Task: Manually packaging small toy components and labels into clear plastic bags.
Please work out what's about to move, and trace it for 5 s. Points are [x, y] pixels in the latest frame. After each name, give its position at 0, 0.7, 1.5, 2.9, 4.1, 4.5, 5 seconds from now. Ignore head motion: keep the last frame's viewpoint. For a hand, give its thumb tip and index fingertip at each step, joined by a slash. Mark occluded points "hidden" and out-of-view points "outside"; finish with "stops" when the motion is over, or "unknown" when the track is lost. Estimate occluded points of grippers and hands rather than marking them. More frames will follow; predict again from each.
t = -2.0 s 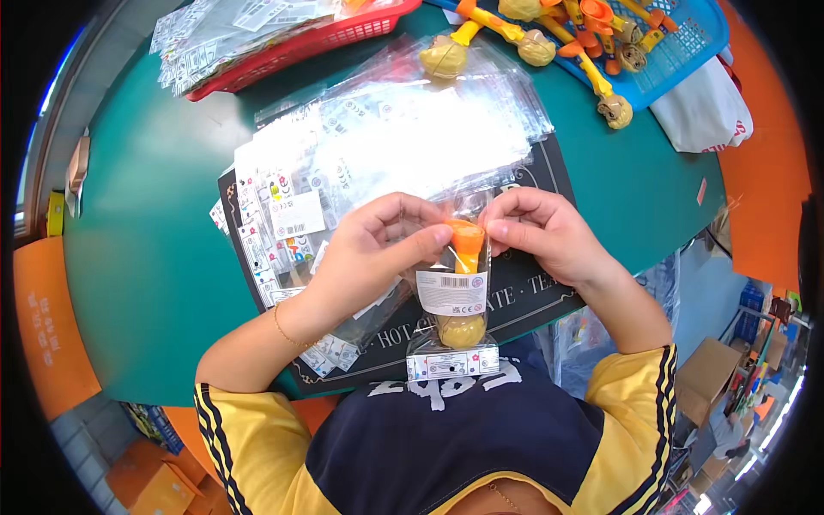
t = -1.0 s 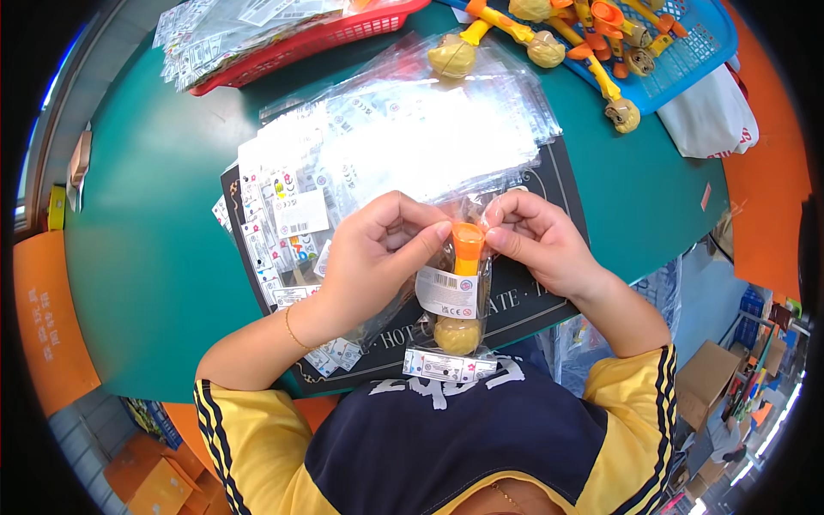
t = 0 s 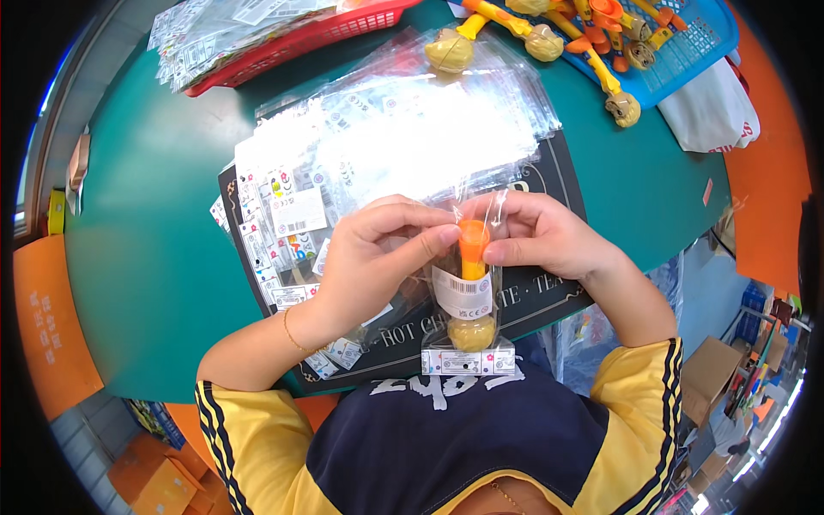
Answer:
clear labelled bag with a yellow and orange toy inside: [467, 291] [462, 288] [469, 285] [464, 284] [475, 276] [472, 274] [468, 269]
left hand: [447, 233]/[451, 223] [437, 218]/[440, 211] [436, 220]/[434, 215] [430, 220]/[413, 212] [413, 208]/[417, 213] [407, 215]/[424, 224] [434, 226]/[425, 210]
right hand: [488, 261]/[454, 214] [489, 222]/[468, 198] [504, 222]/[495, 203] [486, 214]/[470, 205] [520, 220]/[507, 231] [522, 215]/[511, 232] [501, 241]/[512, 227]

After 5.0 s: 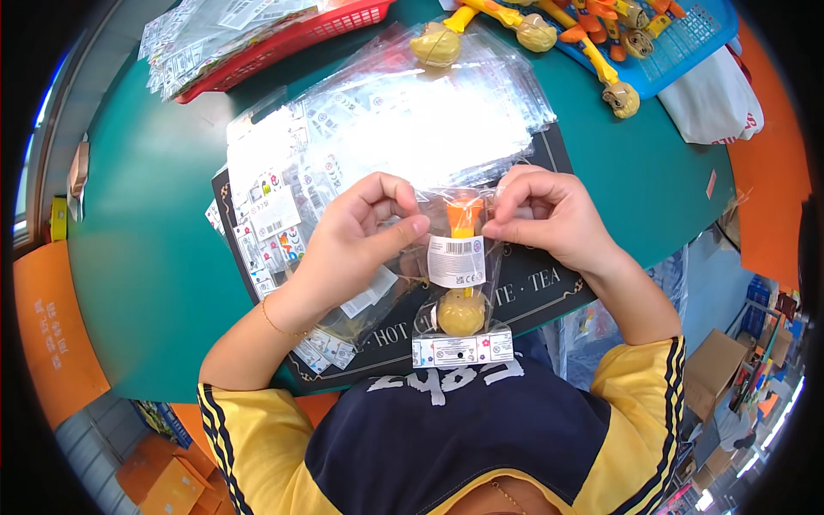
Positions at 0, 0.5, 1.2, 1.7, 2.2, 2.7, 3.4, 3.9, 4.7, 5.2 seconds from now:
clear labelled bag with a yellow and orange toy inside: [458, 268] [474, 272] [484, 251] [486, 254] [496, 246] [496, 251] [627, 329] hidden hidden hidden
yellow stick toy with tan head and orange base: [604, 70] [604, 70] [604, 70] [604, 70] [604, 70] [604, 70] [604, 70] [604, 70] [592, 56] [558, 181]
clear plastic bag with barcode label and printed header: hidden hidden hidden [332, 266] [332, 266] [332, 266] [331, 271] [330, 275] [381, 295] [406, 293]
left hand: [423, 225]/[414, 208] [425, 241]/[428, 208] [458, 267]/[444, 177] [475, 310]/[477, 259] [478, 318]/[474, 252] [470, 326]/[478, 265] [384, 249]/[400, 222] [319, 290]/[302, 240] [429, 362]/[432, 310] [410, 218]/[424, 178]
right hand: [493, 238]/[504, 225] [509, 234]/[519, 197] [505, 209]/[493, 157] [532, 216]/[515, 172] [535, 209]/[519, 188] [520, 212]/[500, 185] [619, 311]/[629, 303] [595, 266]/[598, 252] [596, 59]/[609, 47] [548, 140]/[539, 149]

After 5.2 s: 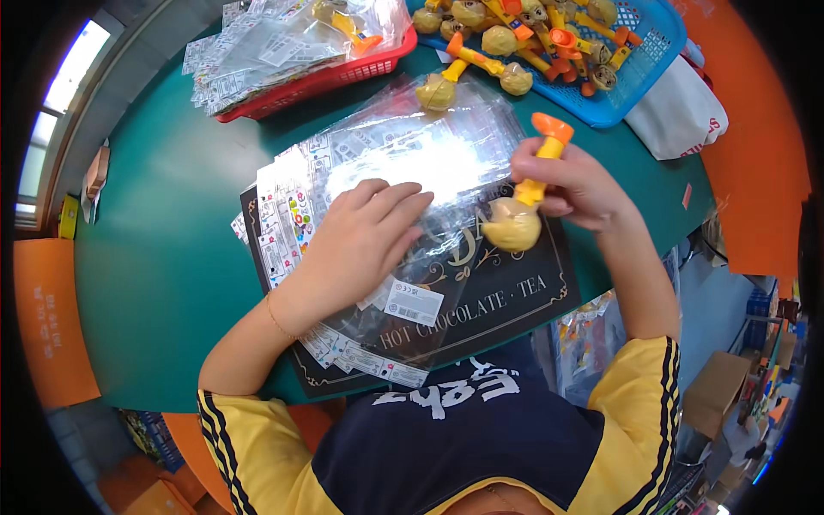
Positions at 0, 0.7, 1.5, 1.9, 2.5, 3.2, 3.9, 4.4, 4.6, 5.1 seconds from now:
yellow stick toy with tan head and orange base: [530, 189] [475, 169] [472, 170] [472, 171] [470, 173] [460, 164] [461, 174] [451, 193] [448, 191] [435, 238]
clear plastic bag with barcode label and printed header: [412, 294] [408, 298] [397, 293] [401, 295] [402, 299] [411, 289] [405, 284] [414, 293] [408, 288] [396, 287]
left hand: [415, 231]/[427, 199] [415, 238]/[419, 223] [412, 236]/[413, 222] [411, 232]/[414, 216] [414, 244]/[419, 223] [415, 246]/[424, 235] [430, 232]/[402, 171] [428, 228]/[429, 191] [410, 205]/[420, 184] [399, 196]/[425, 195]
right hand: [522, 160]/[517, 171] [469, 167]/[476, 168] [467, 165]/[476, 168] [469, 165]/[475, 167] [466, 169]/[473, 170] [461, 171]/[463, 162] [467, 171]/[466, 172] [453, 189]/[449, 184] [455, 183]/[449, 176] [440, 240]/[432, 199]

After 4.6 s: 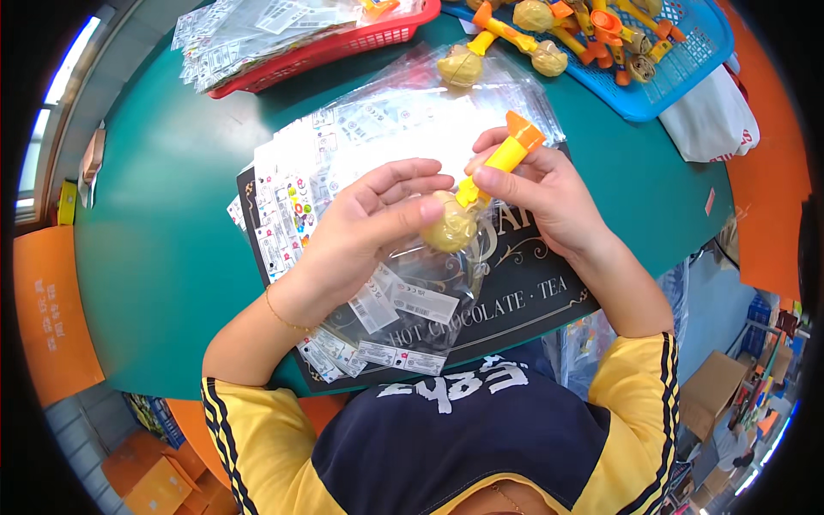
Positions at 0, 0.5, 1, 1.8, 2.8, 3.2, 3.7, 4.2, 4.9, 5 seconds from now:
yellow stick toy with tan head and orange base: [478, 188] [457, 238] [450, 229] [426, 251] [402, 284] [413, 281] [430, 264] [442, 266] stops
clear plastic bag with barcode label and printed header: [422, 290] [409, 287] [433, 280] [414, 283] [397, 293] [406, 289] [421, 272] [432, 272] stops
left hand: [429, 196]/[440, 169] [416, 184]/[445, 181] [407, 173]/[435, 168] [402, 178]/[432, 169] [388, 168]/[418, 159] [380, 165]/[409, 155] [395, 174]/[422, 166] [401, 185]/[425, 164] [393, 168]/[417, 161] [395, 171]/[420, 164]
right hand: [483, 175]/[474, 164] [459, 234]/[453, 187] [493, 166]/[477, 140] [476, 196]/[453, 176] [449, 226]/[430, 229] [468, 224]/[459, 217] [466, 190]/[468, 184] [481, 130]/[484, 97] [473, 156]/[466, 137] [477, 145]/[473, 125]

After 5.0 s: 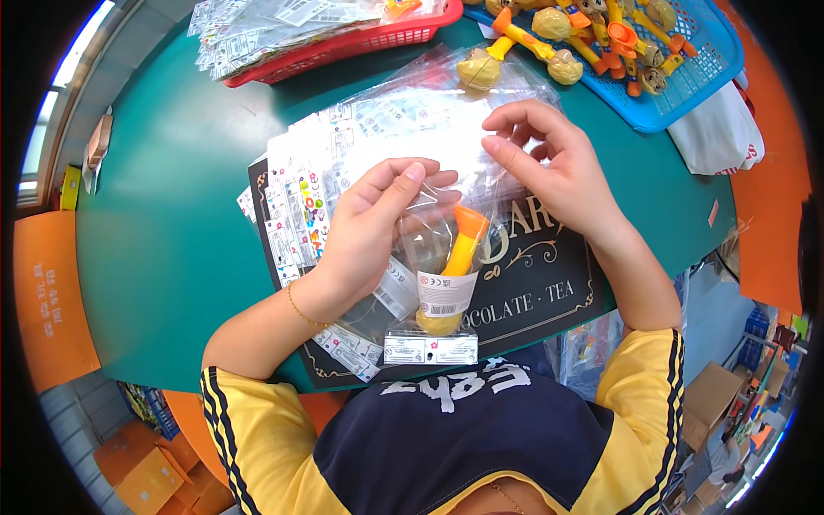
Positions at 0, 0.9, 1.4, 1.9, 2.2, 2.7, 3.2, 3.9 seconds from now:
yellow stick toy with tan head and orange base: [455, 270] [458, 282] [463, 260] [444, 267] [445, 267] [416, 258] [424, 256] [446, 289]
clear plastic bag with barcode label and printed header: [444, 270] [450, 284] [454, 266] [435, 272] [434, 276] [410, 264] [414, 263] [437, 297]
left hand: [412, 170]/[436, 164] [436, 201]/[455, 187] [402, 168]/[427, 161] [391, 168]/[417, 162] [390, 162]/[413, 155] [371, 155]/[390, 141] [372, 153]/[393, 143] [413, 182]/[442, 176]
right hand: [495, 148]/[491, 128] [531, 111]/[536, 102] [554, 126]/[528, 98] [538, 181]/[536, 187] [613, 367]/[610, 374] [538, 295]/[537, 301] [559, 325]/[559, 323] [492, 271]/[480, 250]

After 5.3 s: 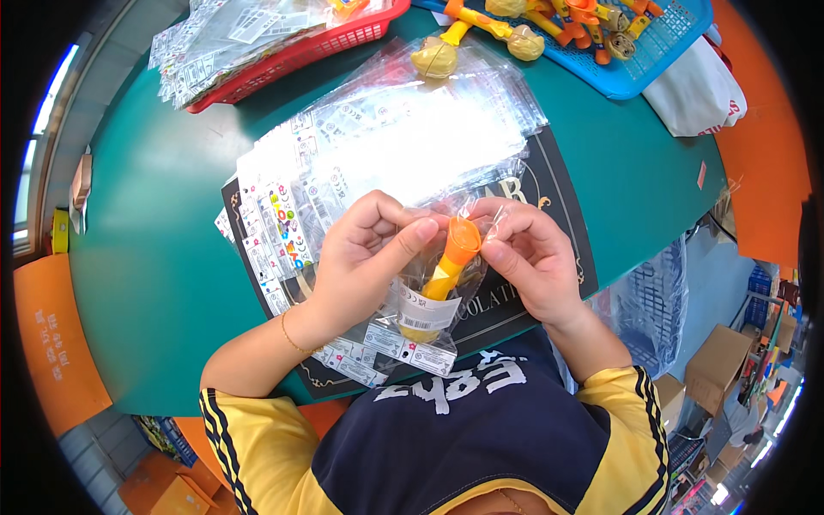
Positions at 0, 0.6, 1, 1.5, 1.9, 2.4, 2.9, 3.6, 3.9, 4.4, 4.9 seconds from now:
left hand: [421, 229]/[412, 228] [425, 229]/[419, 228] [418, 222]/[412, 224] [429, 232]/[422, 228] [430, 238]/[426, 235] [425, 229]/[419, 228] [420, 219]/[417, 220] [419, 222]/[411, 224] [424, 218]/[430, 206] stops
right hand: [489, 252]/[494, 244] [495, 243]/[497, 240] [496, 240]/[498, 229] [471, 284]/[454, 220] [474, 274]/[462, 218] [475, 265]/[465, 201] [499, 229]/[489, 218] [493, 225]/[490, 220] [491, 226]/[491, 223] [497, 224]/[489, 206] [495, 223]/[470, 211]

